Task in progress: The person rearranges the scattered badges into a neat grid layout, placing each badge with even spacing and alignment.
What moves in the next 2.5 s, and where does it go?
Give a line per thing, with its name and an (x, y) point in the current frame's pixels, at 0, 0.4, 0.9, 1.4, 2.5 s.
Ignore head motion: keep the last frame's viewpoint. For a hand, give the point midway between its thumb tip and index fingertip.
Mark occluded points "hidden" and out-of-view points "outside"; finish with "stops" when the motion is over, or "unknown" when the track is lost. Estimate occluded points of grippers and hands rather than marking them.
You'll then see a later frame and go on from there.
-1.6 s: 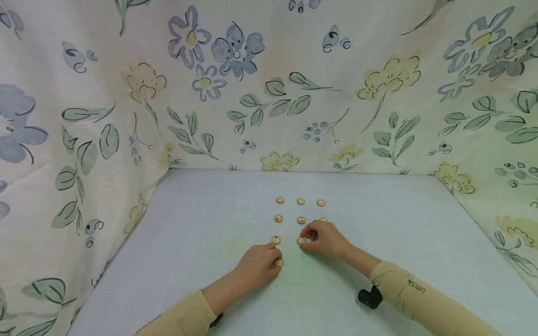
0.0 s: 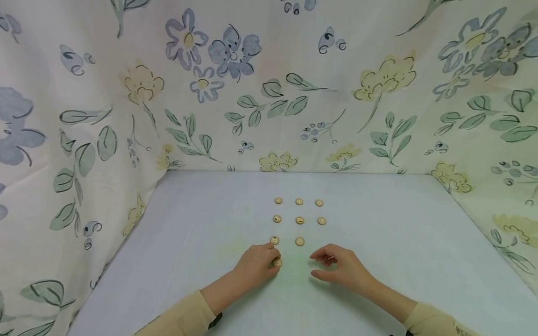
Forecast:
small round yellow badge: (277, 263) (278, 263) (280, 263) (301, 250) (324, 242)
left hand: (275, 266) (277, 265) (277, 266) (299, 254) (318, 244)

